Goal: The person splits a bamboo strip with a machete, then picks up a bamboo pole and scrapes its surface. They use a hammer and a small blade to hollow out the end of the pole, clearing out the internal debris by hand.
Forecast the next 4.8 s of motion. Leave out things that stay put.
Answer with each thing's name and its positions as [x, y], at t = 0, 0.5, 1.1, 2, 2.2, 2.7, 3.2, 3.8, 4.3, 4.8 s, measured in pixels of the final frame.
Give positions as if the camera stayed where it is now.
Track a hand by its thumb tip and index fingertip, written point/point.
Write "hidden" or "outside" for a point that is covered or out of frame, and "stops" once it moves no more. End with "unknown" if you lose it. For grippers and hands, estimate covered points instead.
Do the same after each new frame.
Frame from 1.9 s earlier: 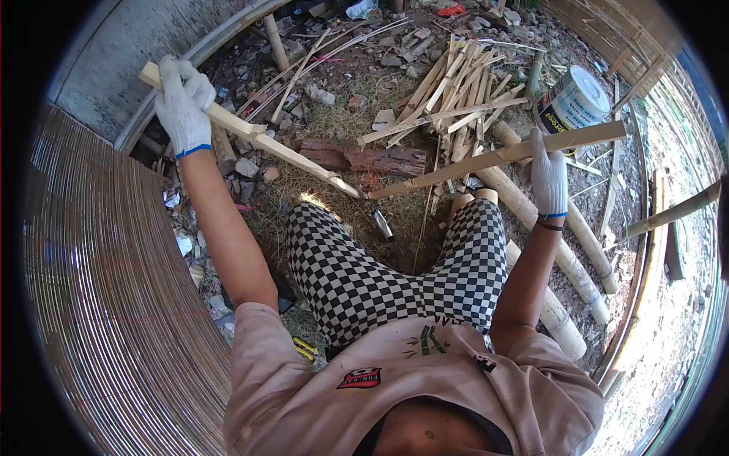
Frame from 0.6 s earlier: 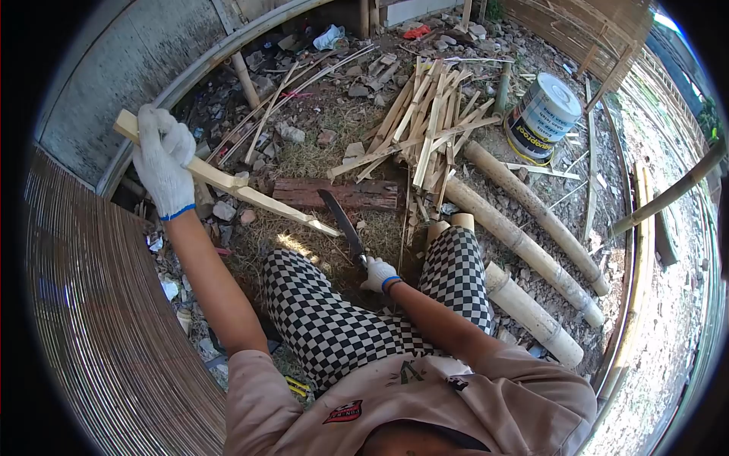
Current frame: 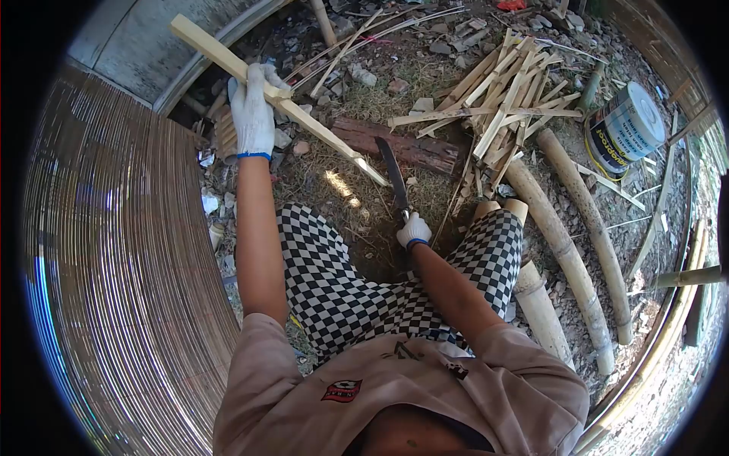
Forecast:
pointed pale bamboo strip: [285, 105] [260, 96] [232, 86] [239, 92] [267, 82] [304, 61] [366, 50] [412, 58] [463, 89] [473, 137]
machete: [395, 182] [397, 177] [378, 173] [345, 133] [377, 171] [480, 200] stops
left hand: [256, 63]/[272, 70] [186, 41]/[225, 54] [190, 61]/[213, 70] [197, 72]/[213, 86] [231, 58]/[244, 57] [281, 27]/[295, 23] outside/[369, 9] outside/[433, 2] [471, 34]/[472, 42] [471, 169]/[471, 161]
right hand: [402, 226]/[413, 219] [399, 208]/[412, 205] [391, 201]/[397, 208] [388, 187]/[394, 195] [400, 225]/[406, 233] [425, 221]/[434, 221] [428, 246]/[430, 240] [421, 240]/[433, 222] [423, 199]/[425, 213] [441, 186]/[440, 193]

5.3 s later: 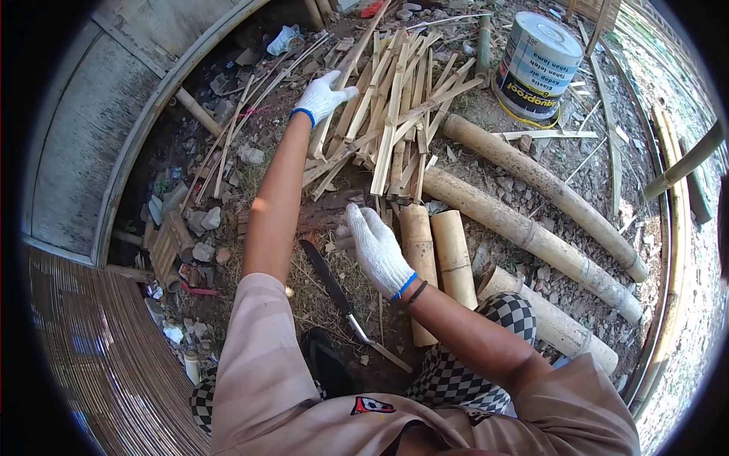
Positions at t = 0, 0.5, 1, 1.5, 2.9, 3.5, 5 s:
flat split bamboo strip: [390, 125] [390, 125] [390, 125] [390, 125] [421, 118] [377, 95] [373, 107]
long thin bamboo slat: [377, 132] [378, 135] [378, 153] [378, 150] hidden hidden hidden
left hand: [352, 91]/[337, 80] [340, 181]/[325, 174] [355, 193]/[367, 201] [326, 230]/[341, 227] [441, 180]/[423, 191] [373, 141]/[352, 124] [296, 312]/[301, 284]
right hand: [350, 208]/[344, 223] [337, 230]/[336, 248] [329, 232]/[329, 244] [347, 196]/[337, 206] [353, 182]/[342, 193] [339, 208]/[336, 218] [343, 232]/[356, 230]

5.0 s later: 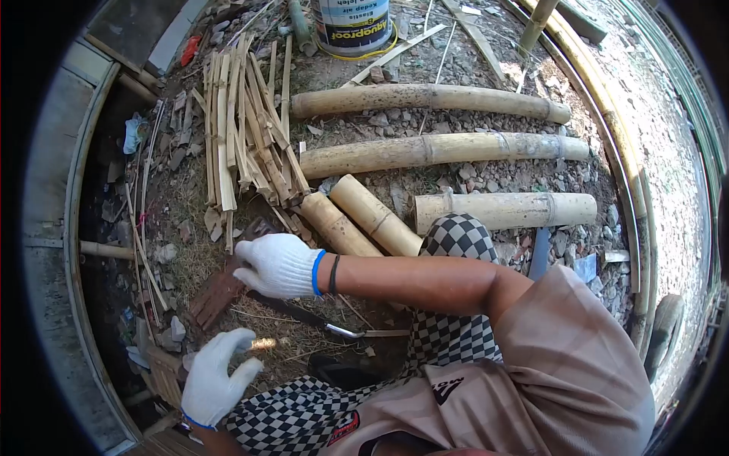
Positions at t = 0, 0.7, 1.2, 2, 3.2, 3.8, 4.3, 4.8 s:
long thick bamboo pole: [444, 149] [418, 152] [437, 146] [278, 148] [363, 214] [356, 208] [355, 209] [351, 213]
left hand: [255, 364]/[244, 339] [215, 357]/[207, 330] [212, 371]/[205, 348] [93, 314]/[99, 268] [198, 309]/[213, 311] [202, 299]/[208, 298] [207, 300]/[213, 299] [210, 302]/[216, 302]
right hand: [244, 273]/[255, 262] [434, 201]/[427, 168] [444, 165]/[432, 132] [308, 189]/[281, 142] [467, 148]/[463, 159] [481, 168]/[477, 167] [479, 155]/[484, 152] [401, 157]/[404, 152]

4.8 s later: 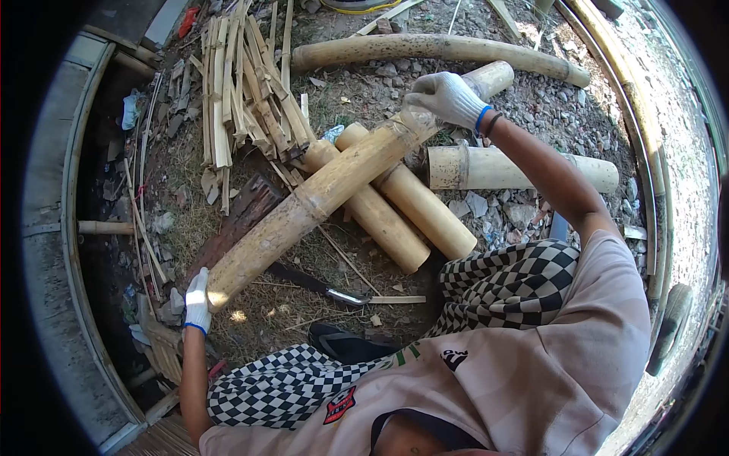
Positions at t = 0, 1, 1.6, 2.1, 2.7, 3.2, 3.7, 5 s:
long thick bamboo pole: [355, 168] [343, 167] [348, 167] [356, 161] [359, 161] [362, 161] [365, 168] [343, 190]
small clear plastic scrap: hidden [269, 221] [230, 275] [216, 298] hidden hidden hidden hidden
left hand: [202, 269]/[210, 270] [246, 219]/[249, 224] [209, 289]/[183, 282] [189, 271]/[199, 291] [190, 279]/[192, 288] [187, 239]/[202, 240] [192, 250]/[203, 249] [208, 306]/[214, 302]
right hand: [411, 99]/[415, 95] [289, 211]/[301, 223] [388, 129]/[385, 113] [397, 122]/[396, 118] [399, 116]/[401, 115] [404, 118]/[401, 118] [407, 118]/[409, 117] [381, 146]/[390, 142]

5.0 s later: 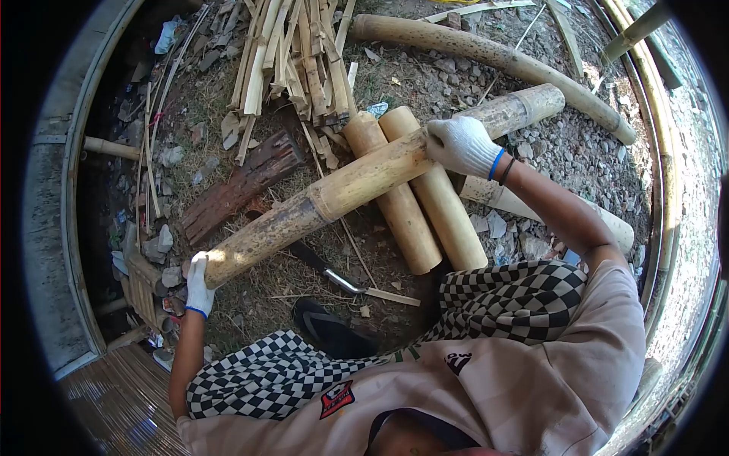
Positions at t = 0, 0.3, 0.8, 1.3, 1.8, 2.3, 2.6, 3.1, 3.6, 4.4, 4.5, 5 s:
machete: [317, 262] [317, 262] [317, 262] [317, 262] [317, 262] [295, 243] [290, 241] [254, 241] [188, 172] [197, 180] [205, 182] [209, 183]
long thick bamboo pole: [376, 173] [361, 174] [315, 205] [215, 251] [242, 226] [214, 196] [223, 205] [225, 203] [222, 205] [234, 200] stops
left hand: [198, 255]/[205, 252] [191, 251]/[204, 256] [190, 310]/[201, 307] [303, 379]/[309, 374] [300, 348]/[293, 346] [266, 294]/[239, 288] [272, 311]/[262, 297] [284, 314]/[259, 304] [279, 312]/[259, 304] [287, 308]/[271, 299] stops
right hand: [429, 140]/[439, 140] [409, 134]/[414, 129] [400, 143]/[370, 115] [204, 216]/[182, 226] [282, 277]/[288, 240] [323, 273]/[329, 259] [319, 258]/[322, 271] [284, 282]/[289, 285] [214, 189]/[225, 187] [219, 195]/[235, 194] [230, 201]/[246, 200] [231, 204]/[249, 205]

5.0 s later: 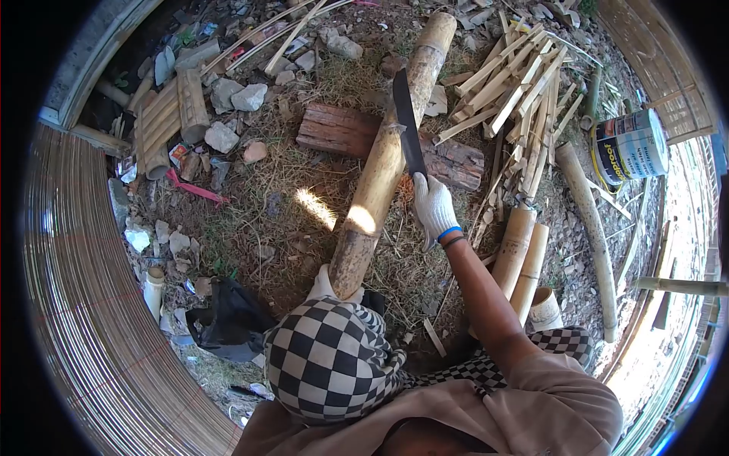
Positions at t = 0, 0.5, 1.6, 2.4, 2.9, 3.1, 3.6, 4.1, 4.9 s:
machete: [408, 128] [398, 148] [427, 211] stops
long thick bamboo pole: [387, 157] [381, 159] [396, 176] [380, 162] [398, 158] [381, 170] [367, 163] [347, 155] [344, 161]
translucent plastic strip: hidden hidden hidden [353, 158] [195, 159] [484, 153] [496, 220] [468, 211] [463, 221]
left hand: [358, 294]/[328, 268] [360, 293]/[328, 264] [361, 296]/[330, 267] [368, 258]/[331, 225] [385, 256]/[356, 221] [360, 249]/[324, 215] [359, 232]/[325, 203] [316, 211]/[304, 198] [313, 209]/[307, 203]
right hand: [416, 169]/[419, 184] [408, 205]/[407, 213] [376, 150]/[388, 160] [325, 189]/[338, 206] [298, 217]/[311, 220] [483, 207]/[481, 214] [458, 226]/[458, 217] [434, 223]/[439, 211] [369, 113]/[388, 97]

